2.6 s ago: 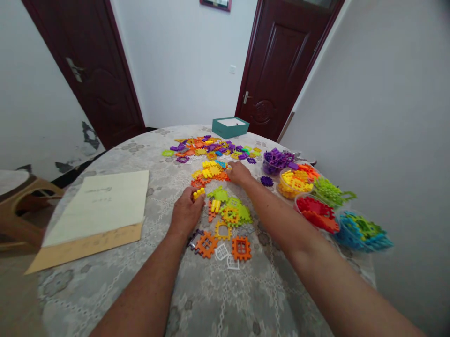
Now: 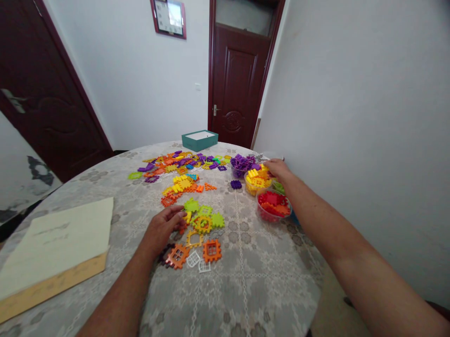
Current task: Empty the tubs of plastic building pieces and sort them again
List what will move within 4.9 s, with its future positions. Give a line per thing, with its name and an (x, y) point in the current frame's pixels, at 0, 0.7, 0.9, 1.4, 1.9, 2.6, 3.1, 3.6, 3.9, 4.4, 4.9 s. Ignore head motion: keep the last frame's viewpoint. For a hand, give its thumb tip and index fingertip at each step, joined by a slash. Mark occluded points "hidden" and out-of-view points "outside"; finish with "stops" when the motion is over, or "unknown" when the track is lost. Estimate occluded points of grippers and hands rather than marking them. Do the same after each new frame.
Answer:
second bunch of yellow ridged pieces: hidden hidden hidden hidden (182, 196) (193, 217) (198, 219) (204, 216) (203, 216) (201, 217) (195, 214)
left hand: (186, 212)/(184, 209) (185, 214)/(184, 211) (184, 214)/(185, 212) (174, 213)/(177, 211) (176, 221)/(179, 212) (191, 223)/(193, 214) (193, 226)/(195, 217) (201, 217)/(204, 208) (202, 216)/(204, 209) (195, 214)/(197, 211) (189, 214)/(185, 210)
right hand: (261, 165)/(262, 168) (226, 174)/(223, 175) (202, 180)/(199, 178) (173, 182)/(181, 177) (184, 202)/(182, 192) (207, 211)/(207, 203) (207, 216)/(210, 209) (204, 223)/(202, 219) (203, 228)/(197, 223) (201, 232)/(191, 221) (204, 224)/(198, 213)

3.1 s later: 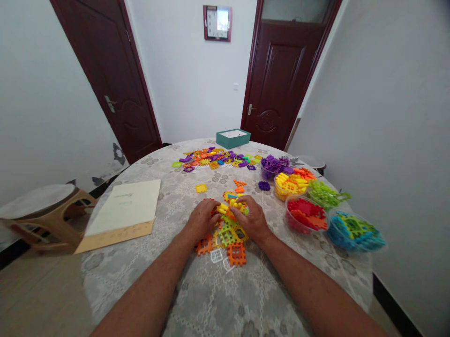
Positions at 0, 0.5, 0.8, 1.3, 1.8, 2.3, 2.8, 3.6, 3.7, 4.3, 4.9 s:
second bunch of yellow ridged pieces: (224, 210) (231, 208) (230, 208) (227, 208) (222, 205) (229, 204) (229, 204) (286, 174) (294, 175) hidden hidden
left hand: (218, 215)/(221, 207) (227, 207)/(231, 200) (228, 207)/(231, 202) (223, 204)/(224, 202) (217, 203)/(214, 199) (228, 208)/(228, 202) (231, 209)/(229, 202) (223, 203)/(221, 199) (222, 202)/(220, 199) (215, 199)/(214, 196) (203, 196)/(203, 194)
right hand: (233, 209)/(236, 203) (230, 214)/(228, 210) (228, 218)/(223, 212) (226, 222)/(218, 210) (230, 216)/(225, 204) (234, 205)/(232, 200) (232, 206)/(230, 199) (286, 173)/(284, 168) (294, 174)/(292, 171) (300, 179)/(295, 176) (263, 190)/(257, 184)

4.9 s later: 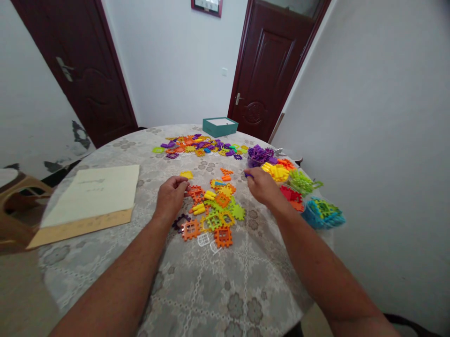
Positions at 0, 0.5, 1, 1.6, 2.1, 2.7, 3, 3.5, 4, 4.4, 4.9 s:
blue toothed building piece: (220, 184) (220, 184) (216, 190) (224, 173) (343, 192) (265, 216) (241, 211) (235, 208) stops
bunch of lime green pieces: (324, 208) (324, 208) (324, 208) (324, 208) (324, 208) (324, 208) (324, 208) (321, 204) (323, 202) (328, 199) (328, 199)
left hand: (189, 183)/(188, 181) (189, 185)/(189, 183) (194, 189)/(196, 187) (200, 190)/(197, 187) (201, 190)/(198, 188) (224, 205)/(222, 196) (228, 209)/(224, 205) (223, 207)/(221, 203) stops
right hand: (249, 178)/(244, 172) (229, 186)/(224, 180) (220, 193)/(220, 185) (225, 180)/(223, 178) (347, 198)/(345, 188) (257, 223)/(254, 217) (262, 210)/(257, 204) (324, 204)/(320, 196) (326, 199)/(324, 198) (328, 194)/(328, 193) (331, 196)/(328, 193)

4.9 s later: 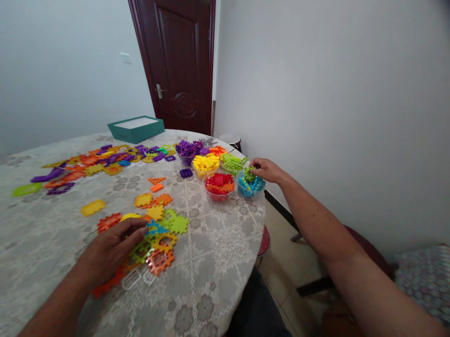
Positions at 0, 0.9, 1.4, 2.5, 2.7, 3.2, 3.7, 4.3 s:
blue toothed building piece: (155, 227) (145, 220) (149, 221) (150, 221) (149, 221) (137, 217) (144, 223) (167, 211)
bunch of lime green pieces: (250, 174) (224, 150) (233, 158) hidden hidden hidden hidden hidden
single lime green piece: hidden (247, 185) (247, 185) (246, 185) (245, 181) (234, 156) hidden hidden
left hand: (147, 229)/(147, 226) (139, 225)/(141, 220) (142, 225)/(143, 222) (145, 225)/(144, 222) (144, 225)/(143, 223) (134, 222)/(130, 208) (138, 223)/(139, 216) (97, 224)/(100, 223)
right hand: (252, 171)/(250, 169) (227, 148)/(227, 145) (237, 156)/(236, 154) (243, 183)/(240, 182) (246, 178)/(243, 177) (237, 153)/(235, 152) (222, 162)/(218, 161) (174, 219)/(174, 213)

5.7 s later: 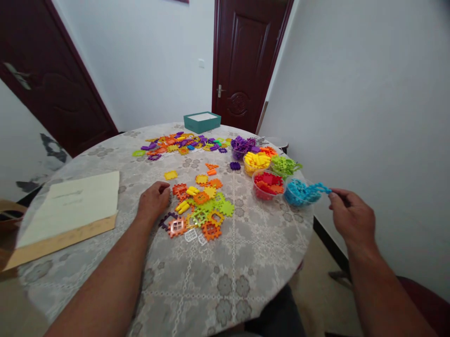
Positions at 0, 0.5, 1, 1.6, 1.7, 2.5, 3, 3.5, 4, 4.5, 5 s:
orange toothed square piece: (201, 198) (201, 198) (201, 198) (201, 198) (201, 198) (215, 192) (213, 192) (200, 193) (188, 194) stops
left hand: (169, 189)/(169, 187) (169, 188)/(167, 187) (169, 188)/(168, 186) (166, 191)/(171, 186) (167, 192)/(171, 187) (185, 192)/(186, 189) (198, 194)/(200, 192) (187, 193)/(185, 188) (189, 195)/(187, 187) (192, 198)/(191, 186) (186, 198)/(188, 185)
right hand: (332, 194)/(330, 190) (325, 184)/(321, 183) (316, 184)/(309, 179) (204, 209)/(203, 195) (204, 207)/(203, 194) (220, 198)/(217, 191) (218, 200)/(215, 191) (209, 227)/(208, 213) (213, 222)/(213, 221) (222, 191)/(220, 192) (223, 197)/(215, 183)

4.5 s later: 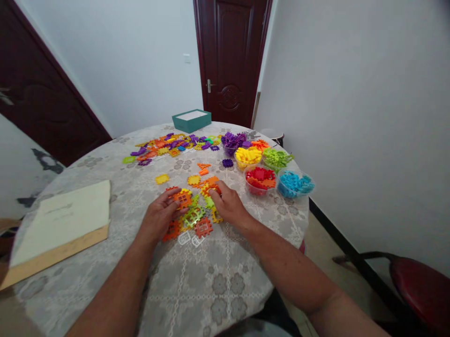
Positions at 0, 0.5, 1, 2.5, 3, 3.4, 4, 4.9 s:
orange toothed square piece: (182, 198) (179, 198) (193, 206) (169, 200) (185, 203) (151, 194) (143, 198) (148, 198)
orange square window piece: (203, 227) (203, 227) (203, 227) (202, 204) (190, 204) (153, 196) (145, 199) (150, 200)
orange square window piece: (171, 231) (171, 231) (171, 231) (171, 231) (171, 231) (171, 231) (174, 228) (178, 223)
left hand: (184, 201)/(182, 189) (177, 202)/(179, 189) (193, 207)/(195, 193) (169, 203)/(171, 190) (185, 202)/(188, 193) (150, 198)/(148, 186) (143, 199)/(140, 189) (148, 198)/(148, 188)
right hand: (213, 192)/(211, 192) (215, 197)/(206, 184) (201, 214)/(194, 194) (208, 198)/(211, 205) (197, 210)/(194, 203) (196, 215)/(189, 211) (157, 236)/(161, 228) (162, 209)/(161, 205)

